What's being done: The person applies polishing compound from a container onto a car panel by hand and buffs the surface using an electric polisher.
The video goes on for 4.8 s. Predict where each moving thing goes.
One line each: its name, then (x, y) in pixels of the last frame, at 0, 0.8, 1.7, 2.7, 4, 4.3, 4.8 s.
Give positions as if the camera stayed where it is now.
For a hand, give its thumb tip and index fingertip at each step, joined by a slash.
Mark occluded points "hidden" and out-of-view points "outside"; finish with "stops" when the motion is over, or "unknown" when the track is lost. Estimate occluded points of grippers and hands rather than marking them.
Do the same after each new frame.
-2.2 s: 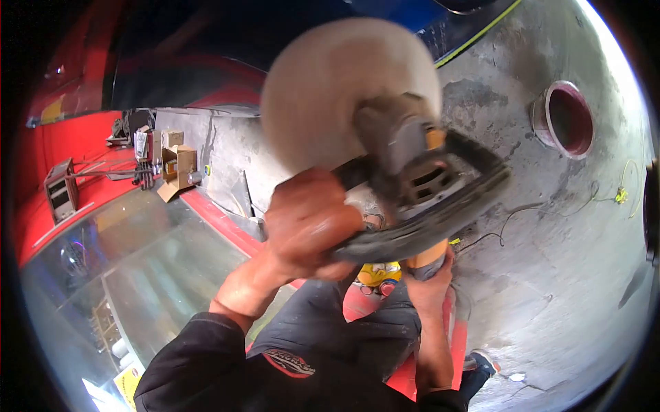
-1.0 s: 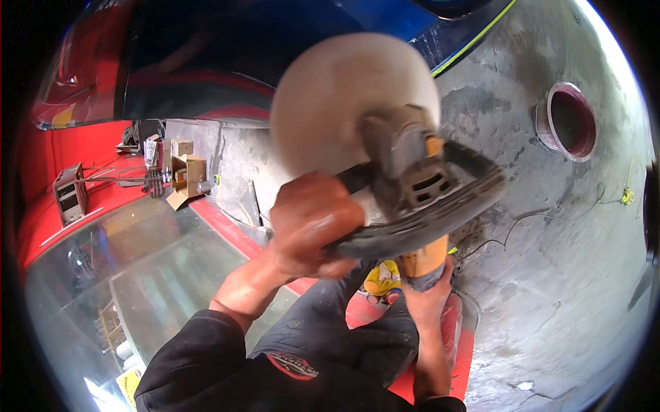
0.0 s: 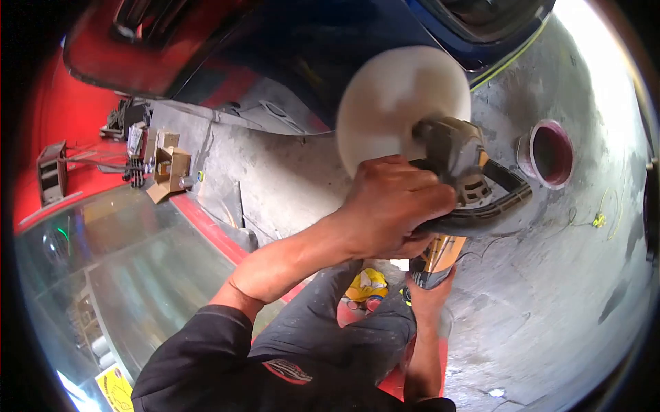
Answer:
orange electric polisher with wool pad: (445, 165) (425, 181) (399, 187) (383, 191) (433, 176) (393, 197) (423, 182)
left hand: (427, 230)/(436, 208) (413, 232)/(427, 225) (380, 241)/(386, 236) (379, 253)/(373, 243) (439, 231)/(446, 225) (395, 248)/(396, 241) (420, 240)/(416, 228)
right hand: (405, 276)/(445, 255) (398, 277)/(431, 253) (386, 283)/(421, 255) (373, 278)/(404, 252) (392, 259)/(416, 237) (385, 280)/(417, 254) (403, 274)/(436, 250)

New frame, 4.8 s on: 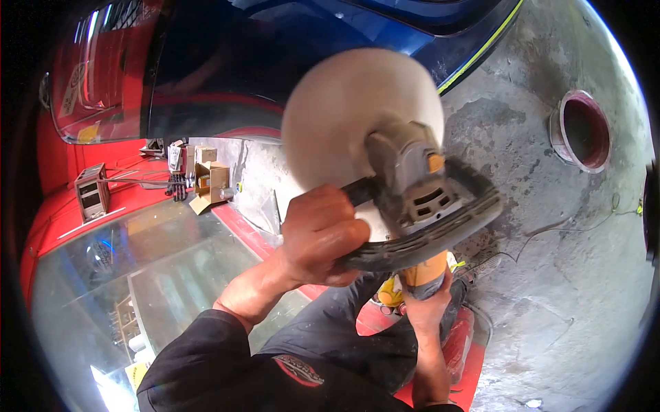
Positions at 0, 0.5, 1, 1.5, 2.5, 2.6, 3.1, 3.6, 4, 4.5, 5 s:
orange electric polisher with wool pad: (404, 177) (441, 150) (371, 197) (380, 180) (360, 195) (374, 188) (376, 177) (401, 156) (370, 191) (426, 152) (343, 204)
left hand: (369, 250)/(360, 235) (396, 232)/(401, 199) (314, 281)/(306, 252) (319, 249)/(317, 240) (314, 258)/(311, 257) (330, 249)/(327, 246) (327, 253)/(320, 240) (341, 237)/(342, 218) (311, 268)/(305, 250) (363, 250)/(368, 213) (299, 282)/(299, 255)
right hand: (402, 283)/(443, 255) (415, 278)/(457, 255) (374, 301)/(415, 276) (383, 288)/(425, 264) (381, 299)/(420, 270) (388, 296)/(429, 268) (390, 288)/(429, 260) (392, 280)/(436, 251) (372, 293)/(413, 269) (397, 281)/(447, 264) (367, 292)/(406, 267)

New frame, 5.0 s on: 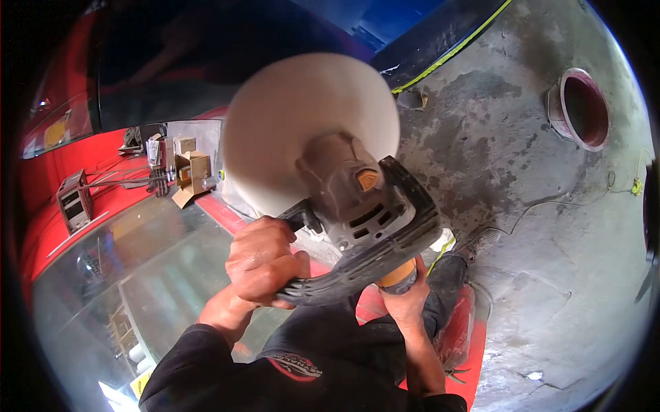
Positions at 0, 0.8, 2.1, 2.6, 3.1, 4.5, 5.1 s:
orange electric polisher with wool pad: (345, 187) (355, 182) (391, 178) (464, 127) (416, 163) (403, 171) (459, 118)
left hand: (309, 298)/(303, 259) (294, 314)/(301, 261) (392, 277)/(376, 250) (480, 207)/(491, 198) (430, 241)/(441, 231) (415, 227)/(422, 221) (484, 186)/(487, 177)
right hand: (375, 282)/(416, 252) (381, 284)/(426, 253) (394, 266)/(427, 233) (422, 229)/(452, 204) (394, 256)/(418, 226) (382, 267)/(403, 241) (418, 230)/(440, 213)

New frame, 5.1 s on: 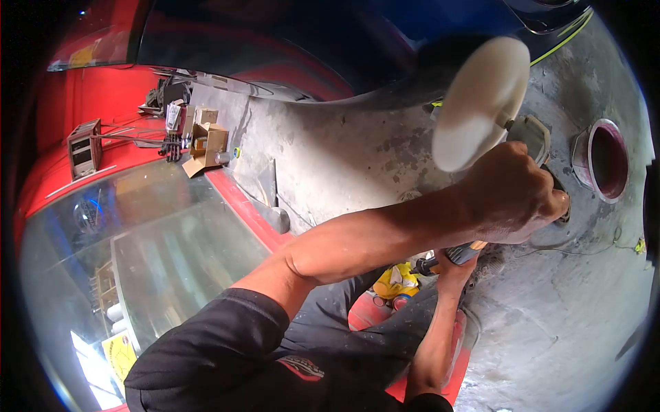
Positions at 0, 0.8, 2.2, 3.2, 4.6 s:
orange electric polisher with wool pad: (505, 144) (391, 188) (527, 146) (440, 215) (523, 211)
left hand: (522, 215)/(530, 206) (336, 291)/(328, 268) (524, 225)/(582, 185) (407, 278)/(433, 291) (560, 268)/(613, 268)
right hand: (438, 247)/(462, 234) (357, 288)/(393, 273) (413, 315)/(469, 302) (346, 328)/(398, 306) (348, 338)/(409, 311)

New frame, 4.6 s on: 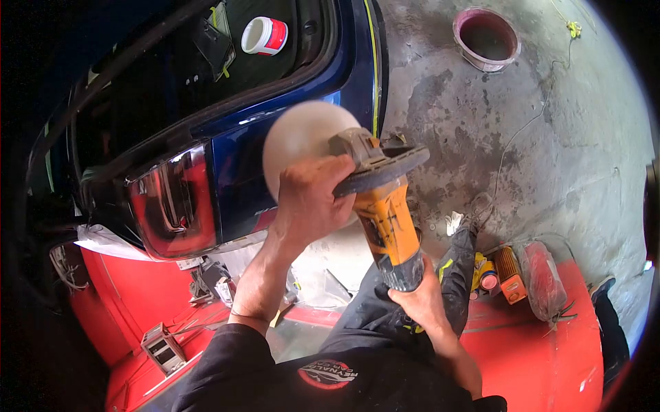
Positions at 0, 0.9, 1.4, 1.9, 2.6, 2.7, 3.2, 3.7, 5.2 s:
orange electric polisher with wool pad: (366, 177) (373, 158) (374, 148) (349, 169) (339, 190) (334, 195) (349, 204) (343, 235) (430, 215)
left hand: (346, 187)/(345, 175) (357, 154)/(356, 138) (366, 139)/(373, 116) (365, 161)/(356, 145) (327, 204)/(326, 190) (324, 220)/(320, 206) (345, 229)/(344, 216) (336, 268)/(337, 260) (430, 240)/(432, 227)
right hand: (392, 288)/(412, 253) (399, 272)/(415, 242) (400, 271)/(413, 241) (387, 290)/(399, 265) (379, 300)/(394, 270) (376, 303)/(392, 271) (370, 298)/(387, 271) (364, 318)/(380, 291) (459, 287)/(471, 260)

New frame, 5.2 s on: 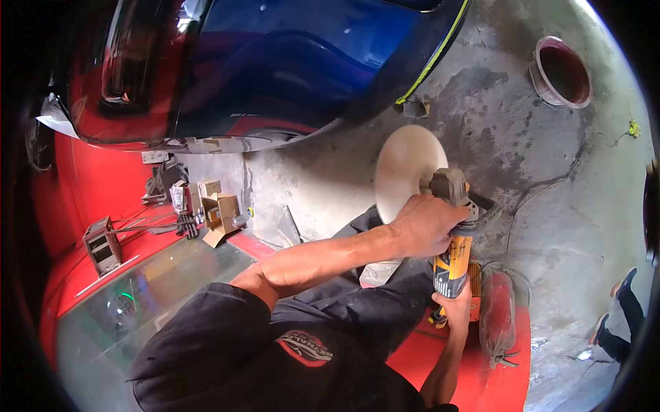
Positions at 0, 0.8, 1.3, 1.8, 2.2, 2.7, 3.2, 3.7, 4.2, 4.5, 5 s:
orange electric polisher with wool pad: (445, 204) (462, 203) (466, 189) (447, 187) (431, 184) (368, 186) (356, 168) (388, 118) (397, 109) (391, 123) (403, 113)
left hand: (445, 237)/(453, 223) (471, 231)/(477, 218) (477, 202)/(481, 192) (450, 213)/(456, 201) (418, 236)/(427, 216) (343, 266)/(371, 242) (336, 248)/(361, 219) (385, 160)/(400, 145) (396, 152)/(412, 130) (386, 164)/(404, 144) (396, 154)/(415, 134)
right hand: (436, 295)/(458, 271) (462, 283)/(478, 261) (468, 263)/(485, 244) (437, 288)/(455, 265) (405, 298)/(435, 267) (369, 285)/(402, 258) (358, 285)/(390, 249) (373, 263)/(403, 229) (379, 266)/(411, 230) (383, 275)/(413, 239) (391, 274)/(424, 238)

